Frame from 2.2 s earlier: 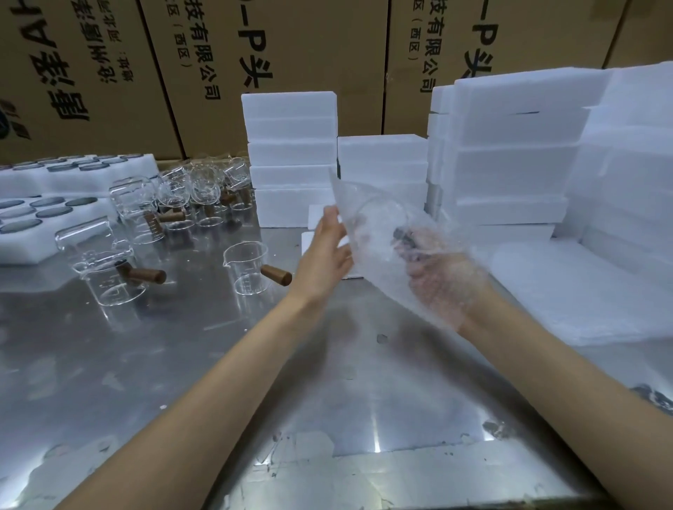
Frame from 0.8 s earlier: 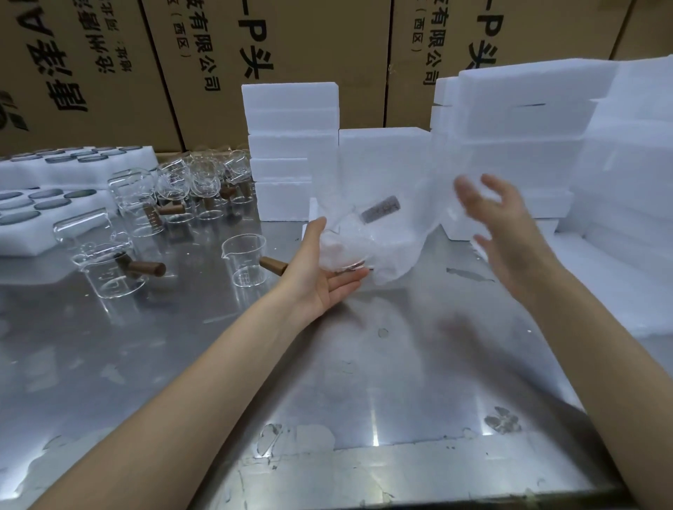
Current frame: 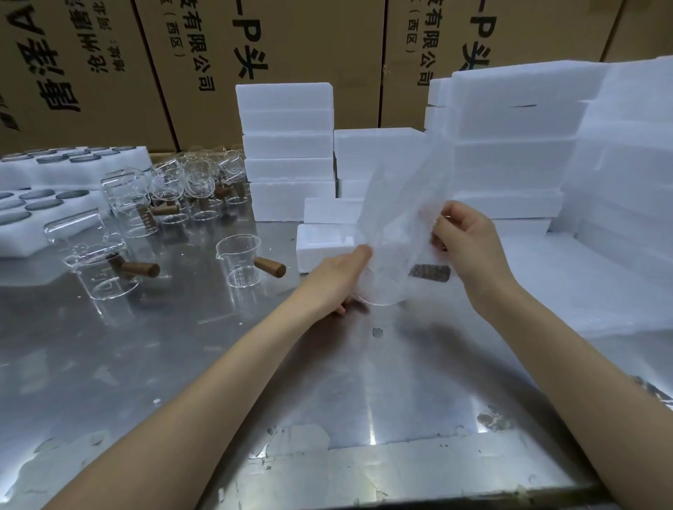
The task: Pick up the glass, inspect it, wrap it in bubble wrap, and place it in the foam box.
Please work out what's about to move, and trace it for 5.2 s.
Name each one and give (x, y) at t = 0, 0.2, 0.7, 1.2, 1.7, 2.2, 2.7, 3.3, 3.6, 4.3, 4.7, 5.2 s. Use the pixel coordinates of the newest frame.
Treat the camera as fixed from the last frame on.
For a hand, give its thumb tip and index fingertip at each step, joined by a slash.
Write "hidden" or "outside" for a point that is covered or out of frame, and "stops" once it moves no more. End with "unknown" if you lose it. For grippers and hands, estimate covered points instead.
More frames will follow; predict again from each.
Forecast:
glass cup with wooden handle: (385, 273) (382, 273) (368, 275) (369, 285) (369, 291) (383, 279) (382, 284) (386, 290) (377, 286) (374, 280) (404, 226) (390, 244)
bubble wrap sheet: (400, 226) (396, 233) (371, 247) (367, 267) (368, 285) (383, 273) (383, 278) (386, 289) (375, 284) (370, 278) (399, 222) (384, 242)
white foam box base: (339, 247) (339, 247) (339, 247) (339, 247) (339, 247) (339, 247) (339, 247) (339, 247) (339, 247) (349, 243) (387, 271) (393, 308)
white foam box lid: (336, 210) (336, 210) (336, 210) (336, 210) (336, 210) (336, 210) (336, 210) (336, 210) (336, 210) (336, 210) (352, 223) (373, 224)
left hand: (366, 240)/(368, 272) (362, 242)/(368, 276) (363, 252)/(373, 257) (380, 256)/(372, 244) (387, 274)/(393, 259) (379, 266)/(369, 267) (400, 284)/(373, 289) (406, 288)/(383, 286) (382, 278)/(370, 286) (321, 256)/(313, 227) (349, 244)/(324, 277) (335, 242)/(334, 245)
right hand: (424, 213)/(416, 221) (407, 229)/(400, 231) (376, 272)/(369, 255) (369, 266)/(378, 259) (379, 261)/(384, 282) (395, 258)/(414, 289) (395, 245)/(382, 251) (387, 238)/(383, 280) (379, 256)/(377, 289) (366, 295)/(369, 243) (402, 231)/(419, 188) (397, 247)/(394, 205)

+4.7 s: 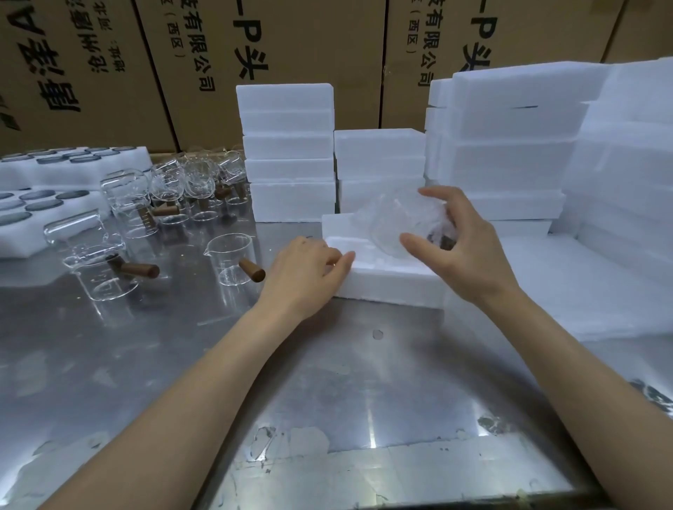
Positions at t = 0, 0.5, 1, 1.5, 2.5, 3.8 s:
glass cup with wooden handle: (404, 227) (390, 245) (375, 272) (373, 269) (368, 271) hidden
bubble wrap sheet: (400, 224) (384, 243) (371, 270) (373, 267) (365, 268) hidden
white foam box base: (387, 273) (392, 311) (392, 312) (390, 310) (391, 301) (391, 301)
white foam box lid: (352, 225) (373, 226) (373, 226) (373, 226) (392, 211) (389, 249)
left hand: (349, 246)/(324, 278) (335, 244)/(334, 247) (375, 246)/(380, 241) (368, 245)/(369, 253) (310, 195)/(341, 210) (329, 223)/(343, 232)
right hand: (403, 233)/(420, 190) (397, 249)/(394, 207) (363, 285)/(361, 244) (357, 283)/(361, 240) (452, 189)/(455, 204) (450, 235)/(461, 235)

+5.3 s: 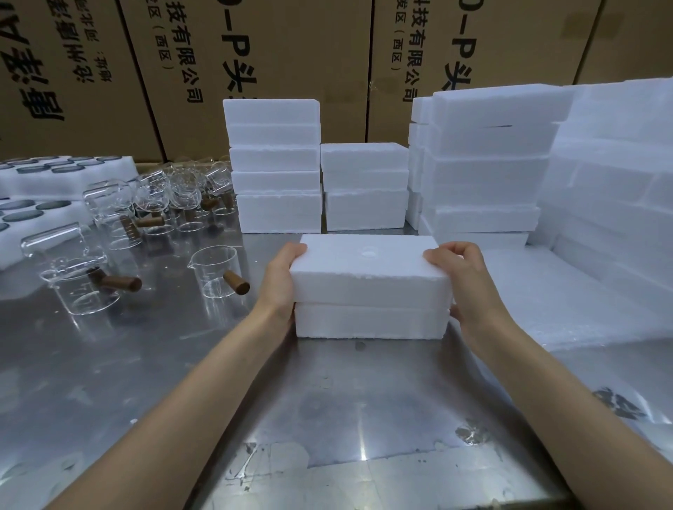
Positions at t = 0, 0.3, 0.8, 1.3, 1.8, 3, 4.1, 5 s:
white foam box base: (370, 318) (372, 319) (368, 311) (354, 287) (313, 264) (161, 248) stops
white foam box lid: (370, 268) (372, 271) (368, 265) (355, 249) (320, 230) (159, 217) stops
left hand: (307, 245)/(319, 258) (306, 253)/(317, 263) (301, 240)/(316, 241) (247, 228)/(226, 245) (387, 280)/(373, 213) (226, 226)/(205, 203) (331, 196)/(316, 184) (332, 194)/(318, 181)
right hand: (429, 250)/(435, 248) (423, 254)/(424, 242) (421, 251)/(423, 228) (409, 240)/(419, 226) (383, 219)/(384, 224) (375, 223)/(359, 234) (401, 193)/(397, 182) (399, 191)/(406, 177)

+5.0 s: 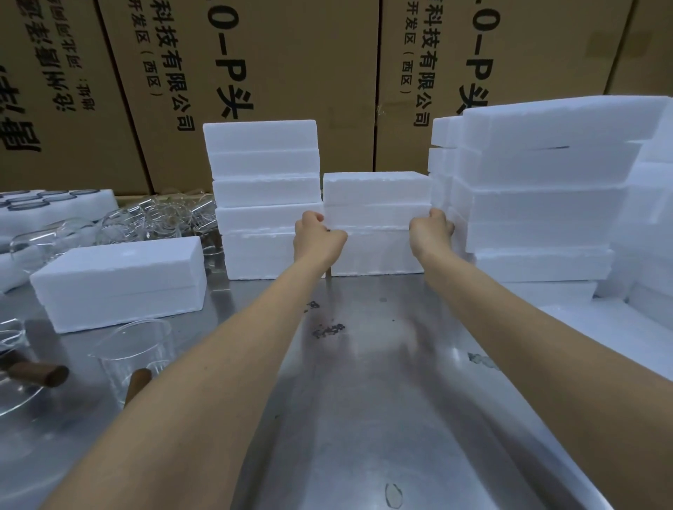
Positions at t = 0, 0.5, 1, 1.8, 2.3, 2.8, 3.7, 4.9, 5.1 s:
two-layer white foam box: (376, 201) (381, 196) (393, 253) (373, 417) stops
glass cup with wooden handle: (138, 363) (138, 363) (138, 363) (138, 363) (188, 369) (240, 376) (324, 394) (337, 381) (349, 382)
left hand: (339, 233)/(321, 217) (335, 228)/(318, 211) (326, 291)/(309, 263) (321, 392)/(296, 330) (207, 327)/(169, 312) (274, 341)/(245, 315) (373, 379)/(325, 328) (364, 313)/(354, 335) (337, 305)/(364, 330)
right hand: (422, 229)/(428, 211) (429, 238)/(444, 210) (444, 292)/(457, 260) (448, 352)/(454, 329) (444, 356)/(454, 329) (436, 350)/(447, 327) (364, 364)/(370, 422) (381, 356)/(381, 403) (392, 347)/(391, 396)

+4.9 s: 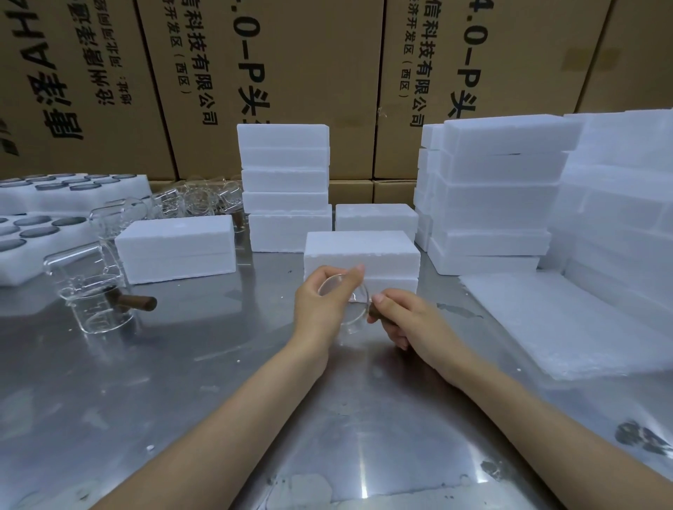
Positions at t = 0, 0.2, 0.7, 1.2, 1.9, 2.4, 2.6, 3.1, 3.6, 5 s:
glass cup with wooden handle: (345, 299) (353, 298) (379, 281) (365, 286) (375, 276) (369, 269) (362, 274) (350, 280) (366, 277) (364, 284)
left hand: (363, 263)/(355, 279) (345, 258)/(362, 274) (378, 278)/(379, 248) (398, 293)/(368, 267) (383, 265)/(372, 237) (393, 280)/(354, 245) (396, 280)/(353, 250) (385, 268)/(361, 262) (348, 244)/(368, 242) (391, 270)/(359, 264)
right hand: (373, 292)/(372, 321) (380, 286)/(379, 315) (408, 272)/(403, 301) (394, 278)/(395, 309) (402, 267)/(395, 299) (399, 270)/(395, 290) (392, 279)/(389, 298) (377, 290)/(372, 314) (392, 281)/(383, 306) (389, 286)/(390, 290)

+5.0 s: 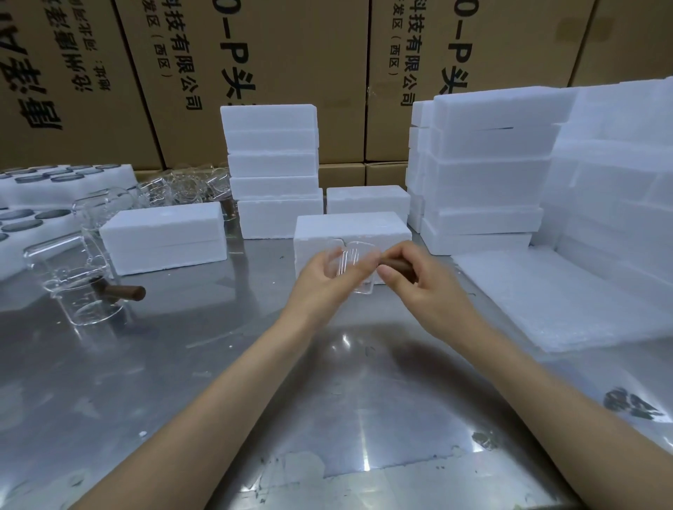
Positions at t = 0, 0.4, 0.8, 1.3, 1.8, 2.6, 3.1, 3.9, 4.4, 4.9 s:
glass cup with wooden handle: (353, 265) (364, 267) (345, 256) (371, 250) (360, 248) (382, 231) (375, 242) (385, 238) (377, 236) (378, 234)
left hand: (381, 249)/(350, 245) (398, 272)/(368, 244) (365, 245)/(346, 231) (347, 227)/(372, 239) (367, 244)/(361, 235) (394, 269)/(357, 205) (374, 265)/(353, 216) (384, 267)/(356, 218) (375, 260)/(357, 222) (395, 255)/(347, 197)
right hand: (379, 266)/(381, 270) (399, 259)/(412, 292) (415, 221)/(398, 262) (407, 235)/(398, 250) (401, 231)/(398, 237) (414, 228)/(378, 240) (384, 249)/(389, 236) (404, 236)/(368, 248) (378, 254)/(383, 234) (388, 243)/(374, 241)

